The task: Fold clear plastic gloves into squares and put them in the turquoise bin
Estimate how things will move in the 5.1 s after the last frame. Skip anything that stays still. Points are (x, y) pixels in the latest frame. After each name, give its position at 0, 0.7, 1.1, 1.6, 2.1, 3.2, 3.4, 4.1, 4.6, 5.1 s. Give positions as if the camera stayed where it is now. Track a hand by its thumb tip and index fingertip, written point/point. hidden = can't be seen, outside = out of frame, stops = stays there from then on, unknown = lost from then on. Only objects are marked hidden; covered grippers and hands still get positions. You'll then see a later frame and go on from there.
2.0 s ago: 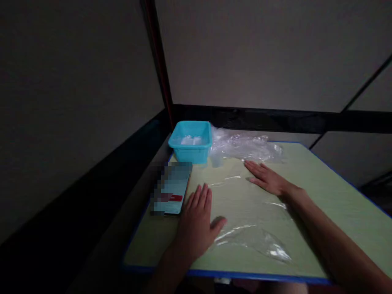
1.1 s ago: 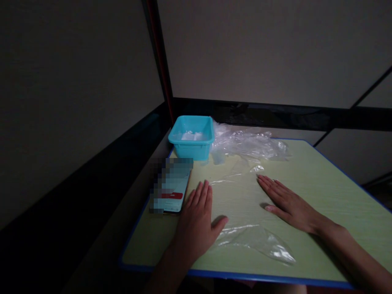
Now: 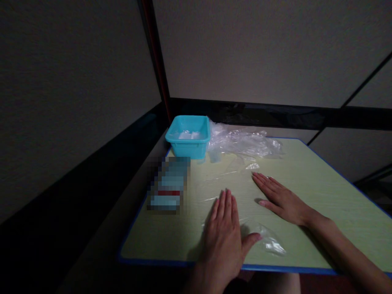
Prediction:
clear plastic glove: (244, 203) (244, 203) (244, 203) (244, 203) (244, 203) (241, 200) (239, 195) stops
left hand: (262, 237)/(235, 197) (233, 240)/(220, 200) (245, 282)/(242, 221) (235, 274)/(237, 217) (226, 258)/(235, 221) (216, 238)/(228, 219) (215, 234)/(222, 216) (204, 217)/(206, 201) (207, 220)/(210, 204) (216, 229)/(223, 215)

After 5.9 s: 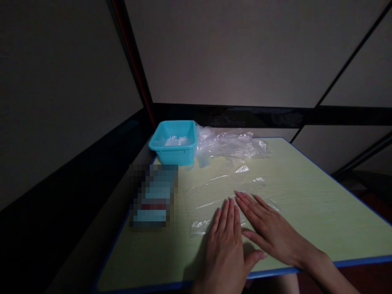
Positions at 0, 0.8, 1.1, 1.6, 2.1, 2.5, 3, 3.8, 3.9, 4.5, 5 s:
left hand: (267, 253)/(239, 207) (206, 246)/(197, 212) (208, 250)/(209, 216) (204, 255)/(206, 220) (219, 249)/(217, 211) (265, 249)/(245, 206) (259, 250)/(239, 207) (227, 253)/(218, 215) (227, 252)/(217, 214) (228, 251)/(217, 213) (226, 253)/(216, 214)
right hand: (244, 234)/(236, 202) (246, 242)/(240, 202) unknown

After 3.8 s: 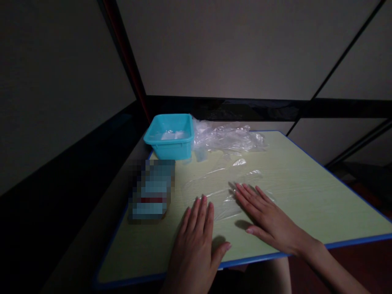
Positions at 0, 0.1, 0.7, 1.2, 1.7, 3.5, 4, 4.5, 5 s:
clear plastic glove: (225, 192) (225, 192) (225, 192) (225, 192) (225, 192) (225, 192) (235, 192) stops
left hand: (225, 241)/(216, 206) (226, 241)/(215, 205) (226, 239)/(215, 205) (224, 241)/(214, 206) (198, 230)/(196, 201) (196, 234)/(201, 210) (195, 234)/(201, 209) (224, 205)/(226, 175) (222, 180)/(223, 160)
right hand: (243, 231)/(235, 194) (247, 240)/(235, 199) (254, 249)/(237, 213) unknown

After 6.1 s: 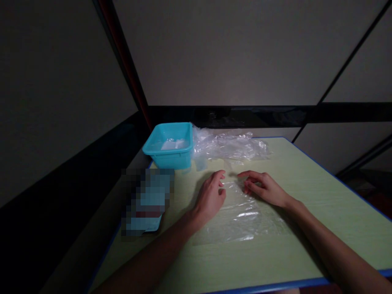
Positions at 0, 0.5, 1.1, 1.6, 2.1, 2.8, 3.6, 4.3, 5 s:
clear plastic glove: (235, 208) (236, 209) (238, 211) stops
left hand: (220, 191)/(226, 175) (226, 192)/(233, 184) (239, 200)/(242, 189) (237, 206)/(241, 189) (231, 205)/(234, 186) (231, 205)/(234, 183) (250, 213)/(250, 192) (245, 206)/(244, 188) (240, 205)/(241, 186)
right hand: (244, 182)/(236, 178) (245, 182)/(238, 179) (242, 182)/(245, 188) (242, 185)/(247, 190) (242, 185)/(247, 189) (245, 185)/(251, 190) (247, 183)/(252, 188) (251, 177)/(254, 180) (246, 189)/(253, 194)

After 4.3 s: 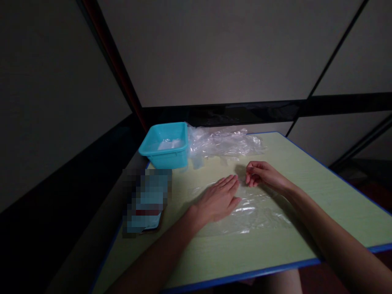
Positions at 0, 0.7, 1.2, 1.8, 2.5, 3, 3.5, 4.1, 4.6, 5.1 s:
clear plastic glove: (238, 207) (236, 206) (236, 205) (237, 205) (240, 205) (241, 210) (253, 219) (244, 217) stops
left hand: (241, 199)/(240, 182) (237, 198)/(238, 181) (220, 190)/(221, 174) (219, 191)/(229, 186) (230, 207)/(238, 201) (237, 214)/(241, 207) (247, 232)/(250, 223) (214, 186)/(220, 185) (212, 184)/(216, 180) (223, 178)/(232, 188)
right hand: (246, 171)/(249, 174) (242, 183)/(248, 187) (242, 182)/(248, 186) (258, 165)/(259, 169) (251, 174)/(245, 178) (244, 180)/(234, 175) (235, 191)/(222, 185) (251, 163)/(248, 165) (249, 160)/(249, 164) (252, 162)/(252, 179)

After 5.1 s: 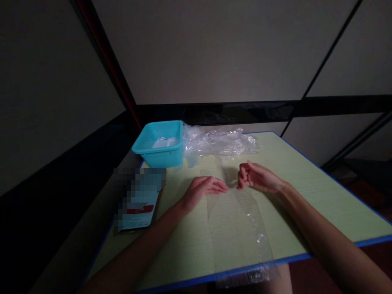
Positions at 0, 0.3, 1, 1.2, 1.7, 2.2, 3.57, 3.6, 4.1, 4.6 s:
clear plastic glove: (236, 217) (236, 217) (236, 220) (236, 222) (236, 222) (237, 218) (233, 218) (234, 215) (235, 198) (234, 183)
left hand: (216, 177)/(225, 187) (217, 177)/(231, 191) (216, 174)/(233, 192) (212, 170)/(231, 187) (220, 178)/(233, 194) (220, 182)/(235, 199) (220, 184)/(228, 196) (220, 184)/(228, 197) (214, 186)/(230, 196) (224, 186)/(228, 187)
right hand: (245, 161)/(245, 178) (248, 170)/(252, 194) (238, 181)/(250, 196) (247, 179)/(257, 195) (249, 188)/(259, 202) (246, 194)/(257, 204) (265, 255)/(240, 232) (265, 253)/(241, 231) (256, 193)/(244, 201) (249, 180)/(237, 174)

